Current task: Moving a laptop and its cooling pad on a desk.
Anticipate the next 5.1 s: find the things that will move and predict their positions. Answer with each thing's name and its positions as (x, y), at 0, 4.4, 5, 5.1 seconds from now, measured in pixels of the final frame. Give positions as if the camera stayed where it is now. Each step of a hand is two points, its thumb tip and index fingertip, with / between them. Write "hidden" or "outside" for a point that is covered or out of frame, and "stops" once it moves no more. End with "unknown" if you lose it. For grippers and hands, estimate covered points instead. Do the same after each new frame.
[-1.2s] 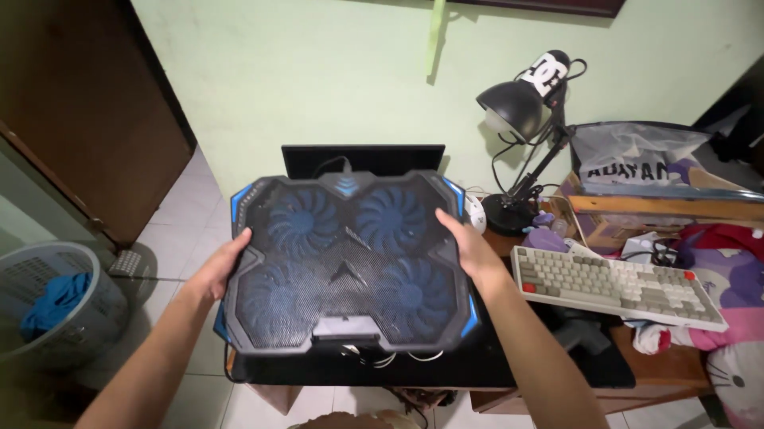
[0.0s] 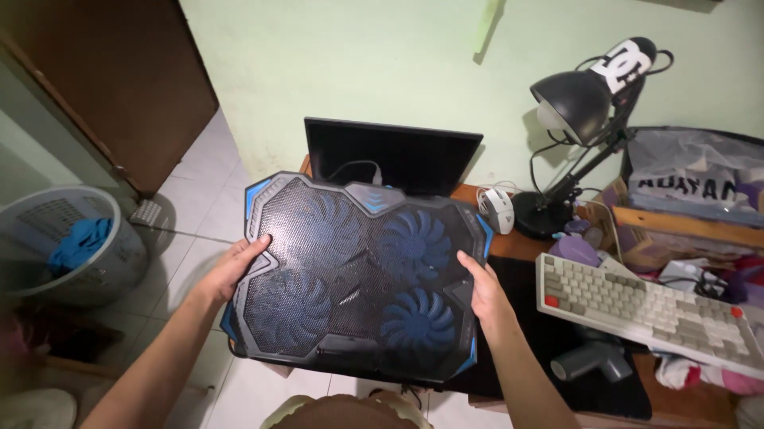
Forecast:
black cooling pad with blue fans: (356, 281) (155, 330) (162, 298) (163, 297)
gray ASUS laptop: (392, 161) (375, 211) (378, 216) (378, 218)
left hand: (266, 238)/(276, 247) outside/(120, 422) (129, 385)/(156, 373) (136, 375)/(161, 362)
right hand: (462, 256)/(453, 244) (446, 229)/(452, 214) (431, 237)/(454, 222) (430, 235)/(454, 223)

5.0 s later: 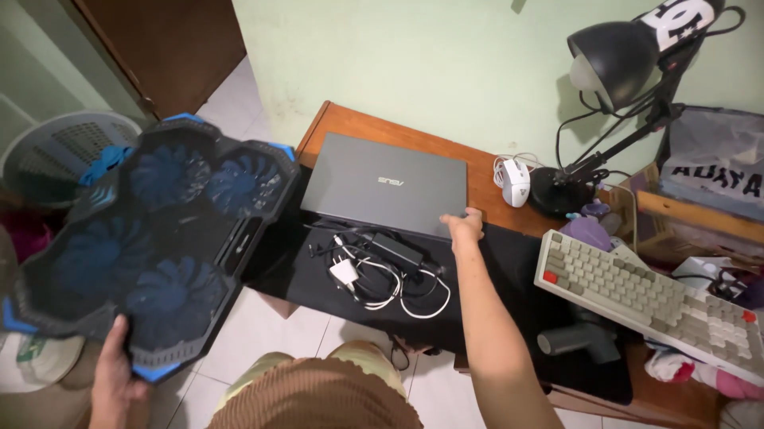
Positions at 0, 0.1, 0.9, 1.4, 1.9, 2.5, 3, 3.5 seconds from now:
black cooling pad with blue fans: (161, 242) (161, 241) (181, 218) (178, 213) (189, 223) (209, 215) (230, 212) (251, 201)
gray ASUS laptop: (386, 186) (385, 187) (383, 189) (376, 191) (375, 201) (406, 217) (435, 237) (444, 263)
left hand: (119, 321)/(148, 314) (127, 312)/(154, 304) (140, 285)/(159, 279) (139, 282)/(159, 274) (152, 289)/(170, 285) (164, 278)/(184, 277) (184, 272)/(207, 271) (206, 256)/(225, 259)
right hand: (440, 219)/(466, 207) (439, 217)/(466, 208) (435, 206)/(453, 211) (435, 203)/(448, 211) (440, 204)/(438, 214) (475, 237)/(470, 243) (503, 274)/(496, 277) (505, 317)/(495, 317)

